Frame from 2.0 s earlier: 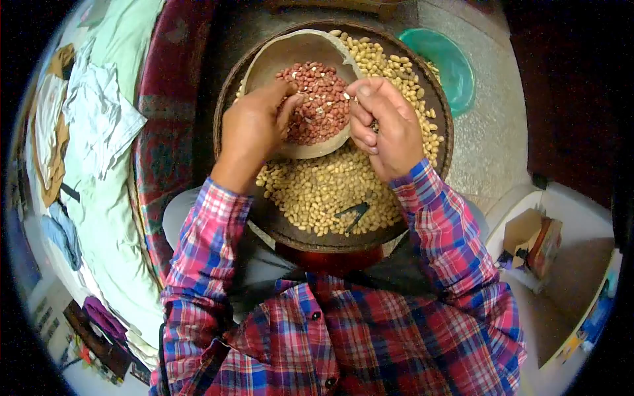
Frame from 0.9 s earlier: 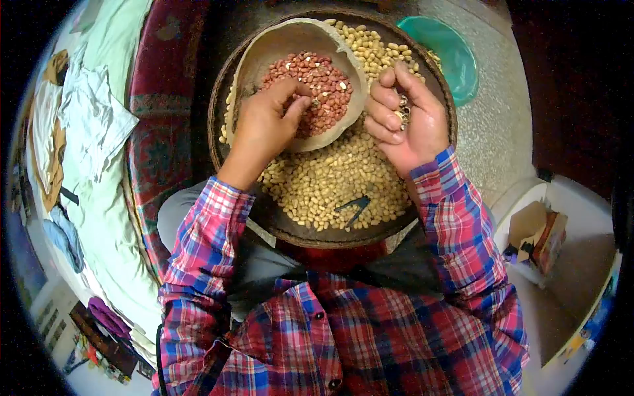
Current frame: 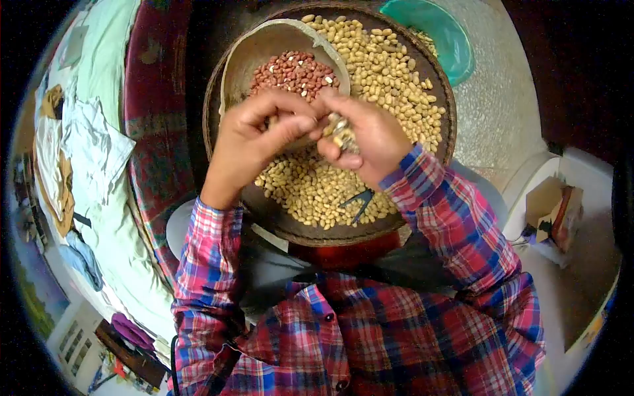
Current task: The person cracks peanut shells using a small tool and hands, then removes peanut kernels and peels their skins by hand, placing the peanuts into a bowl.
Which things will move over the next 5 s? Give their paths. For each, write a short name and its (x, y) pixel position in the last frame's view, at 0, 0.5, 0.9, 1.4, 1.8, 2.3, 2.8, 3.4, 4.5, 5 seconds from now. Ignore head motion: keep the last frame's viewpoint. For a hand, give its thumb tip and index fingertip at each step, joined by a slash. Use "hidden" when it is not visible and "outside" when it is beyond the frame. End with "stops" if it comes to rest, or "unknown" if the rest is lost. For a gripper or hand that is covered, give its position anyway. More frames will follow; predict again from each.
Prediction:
handful of empty peanut shells: (342, 136) (365, 118) (398, 96) (365, 109) (350, 101) (330, 92) (323, 93) (321, 96) hidden (339, 113)
handful of unshelled peanuts: (269, 123) (267, 124) (265, 125) (263, 126) (261, 135) (272, 141) (268, 148) (271, 150) hidden hidden
peanut pod: hidden hidden hidden (273, 102) (285, 98) (291, 95) (287, 99) (288, 102) (287, 88) hidden
left hand: (306, 121)/(308, 115) (259, 100)/(261, 104) (277, 105)/(277, 111) (260, 95)/(284, 89) (267, 99)/(280, 92) (284, 103)/(293, 107) (280, 102)/(294, 108) (284, 104)/(296, 106) (270, 88)/(283, 102) (268, 82)/(281, 104)
right hand: (329, 94)/(317, 116) (355, 64)/(359, 94) (390, 44)/(394, 76) (354, 63)/(327, 79) (310, 86)/(301, 98) (299, 94)/(299, 94) (295, 98)/(289, 95) (295, 99)/(285, 98) (303, 89)/(298, 88) (324, 79)/(314, 80)

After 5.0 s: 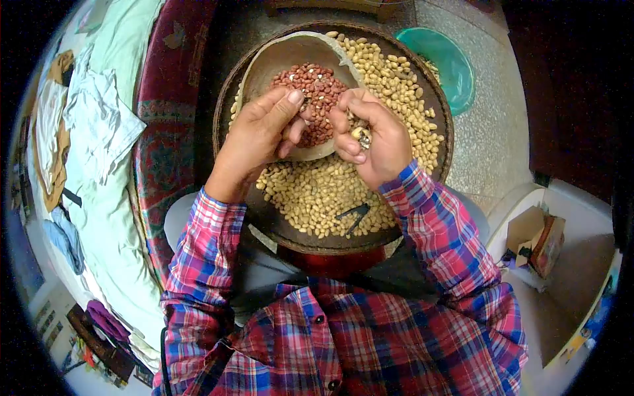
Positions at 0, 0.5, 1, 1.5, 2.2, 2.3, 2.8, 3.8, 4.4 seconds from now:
handful of empty peanut shells: (360, 133) (352, 116) (351, 112) (367, 129) (369, 127) (370, 129) (362, 127) (347, 125) (350, 119)
small peanut pod: hidden hidden hidden hidden (289, 101) (291, 103) (316, 109) hidden hidden
left hand: (300, 93)/(306, 115) (307, 98)/(321, 120) (315, 111)/(324, 126) (305, 114)/(306, 102) (290, 108)/(287, 97) (295, 108)/(295, 102) (308, 112)/(314, 121) (316, 111)/(318, 127) (316, 111)/(320, 126)
right hand: (352, 100)/(341, 99) (322, 113)/(317, 107) (327, 112)/(323, 109) (359, 105)/(351, 96) (365, 103)/(351, 97) (363, 100)/(351, 96) (335, 109)/(327, 105) (321, 120)/(323, 115) (327, 117)/(325, 115)

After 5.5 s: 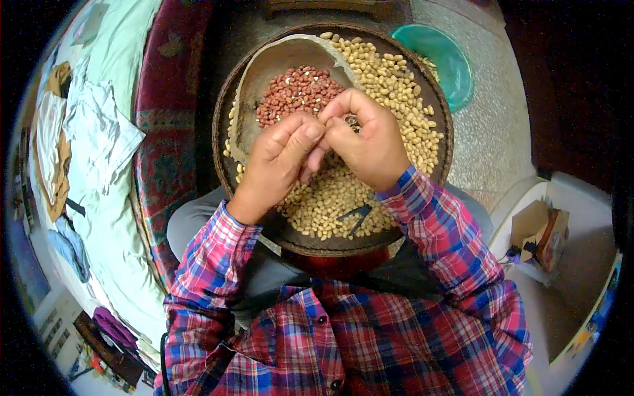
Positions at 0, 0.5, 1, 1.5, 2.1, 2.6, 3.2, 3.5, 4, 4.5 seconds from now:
handful of empty peanut shells: (351, 123) (364, 129) (362, 131) (357, 140) (350, 123) (345, 127) (349, 116) (349, 120) stops
handful of unshelled peanuts: hidden hidden hidden (277, 151) (290, 151) stops
small peanut pod: hidden hidden hidden (302, 113) (311, 114) (299, 126) (314, 114) stops
left hand: (315, 124)/(323, 143) (293, 116)/(285, 110) (287, 109)/(282, 100) (297, 108)/(318, 119) (304, 113)/(314, 130) (293, 106)/(314, 110) (303, 116)/(316, 125) (301, 115)/(308, 123) stops
right hand: (329, 120)/(331, 121) (358, 95)/(348, 101) (354, 100)/(346, 106) (339, 111)/(329, 106) (321, 118)/(320, 113) (315, 124)/(311, 121) (322, 109)/(317, 110) (318, 118)/(317, 113) (314, 121)/(319, 115) (315, 122)/(318, 115)

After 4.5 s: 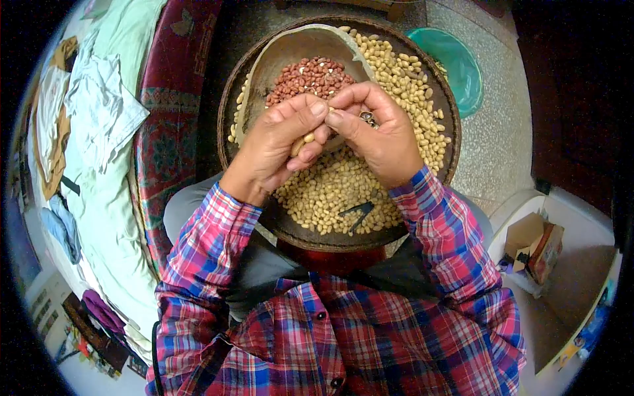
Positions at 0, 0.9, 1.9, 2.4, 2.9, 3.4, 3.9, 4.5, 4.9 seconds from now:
handful of empty peanut shells: (369, 120) (375, 120) (375, 124) (375, 129) (375, 133) hidden hidden (363, 123) (365, 121)
handful of unshelled peanuts: (302, 144) (312, 145) (315, 147) (312, 140) (301, 127) (300, 136) (302, 135) (305, 135) hidden
peanut pod: hidden hidden hidden hidden (316, 111) (316, 118) (319, 110) (325, 100) (326, 105)
left hand: (321, 105)/(326, 118) (328, 108)/(334, 117) (329, 114)/(334, 121) (322, 106)/(325, 114) (298, 90)/(329, 96) (303, 102)/(322, 102) (281, 85)/(327, 94) (311, 98)/(322, 101) (318, 104)/(322, 106)
right hand: (333, 114)/(336, 107) (343, 112)/(337, 104) (346, 115)/(343, 109) (368, 98)/(363, 93) (376, 92)/(363, 110) (344, 104)/(334, 107) (321, 136)/(322, 123) (331, 113)/(327, 96) (332, 114)/(335, 108)

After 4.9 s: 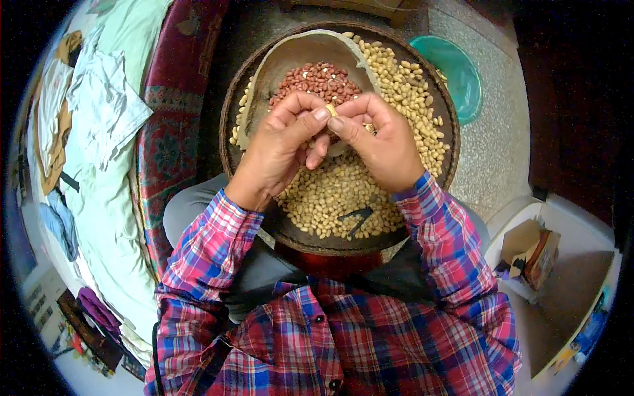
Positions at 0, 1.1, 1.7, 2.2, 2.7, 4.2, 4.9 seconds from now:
handful of empty peanut shells: (369, 128) (373, 124) (369, 141) (362, 147) (493, 97) hidden hidden
handful of unshelled peanuts: hidden hidden (301, 137) (305, 119) (312, 140) hidden hidden
peanut pod: (331, 111) (330, 110) (337, 113) (343, 124) hidden hidden hidden
left hand: (323, 110)/(327, 112) (317, 103)/(325, 105) (318, 104)/(332, 104) (332, 116)/(339, 112) (323, 112)/(339, 112) (317, 115)/(323, 113) (318, 126)/(328, 135)
right hand: (336, 120)/(340, 114) (341, 113)/(345, 107) (362, 110)/(351, 115) (356, 115)/(338, 114) (506, 71)/(494, 69) (330, 120)/(329, 109) (336, 131)/(335, 127)

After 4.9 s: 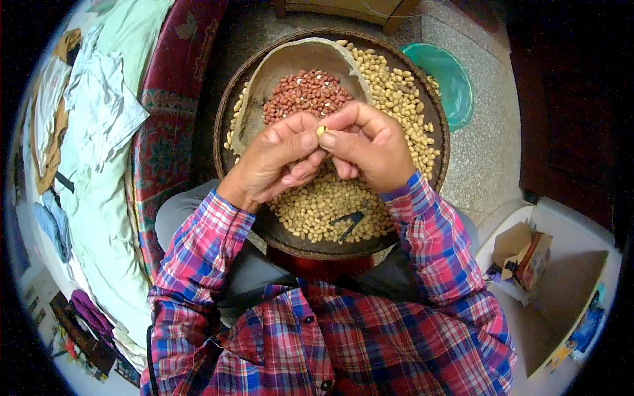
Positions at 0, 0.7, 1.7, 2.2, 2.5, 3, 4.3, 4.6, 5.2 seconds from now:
handful of unshelled peanuts: hidden hidden hidden (295, 129) (296, 136) (296, 149) hidden hidden hidden
peanut pod: (321, 131) (323, 123) (320, 107) (332, 118) (340, 134) hidden (362, 130) (357, 129) hidden
peanut pod: hidden hidden hidden hidden hidden (303, 132) (329, 118) (328, 116) (324, 116)
left hand: (311, 132)/(320, 141) (319, 122)/(323, 132) (306, 109)/(300, 110) (327, 123)/(331, 103) (325, 115)/(335, 108) (291, 89)/(323, 109) (321, 120)/(326, 122) (323, 118)/(325, 122) (319, 115)/(326, 126)
right hand: (328, 137)/(327, 133) (321, 127)/(326, 123) (338, 111)/(339, 104) (354, 103)/(335, 105) (357, 92)/(332, 107) (309, 137)/(305, 130) (335, 123)/(326, 115) (337, 120)/(325, 113) (327, 120)/(328, 116)

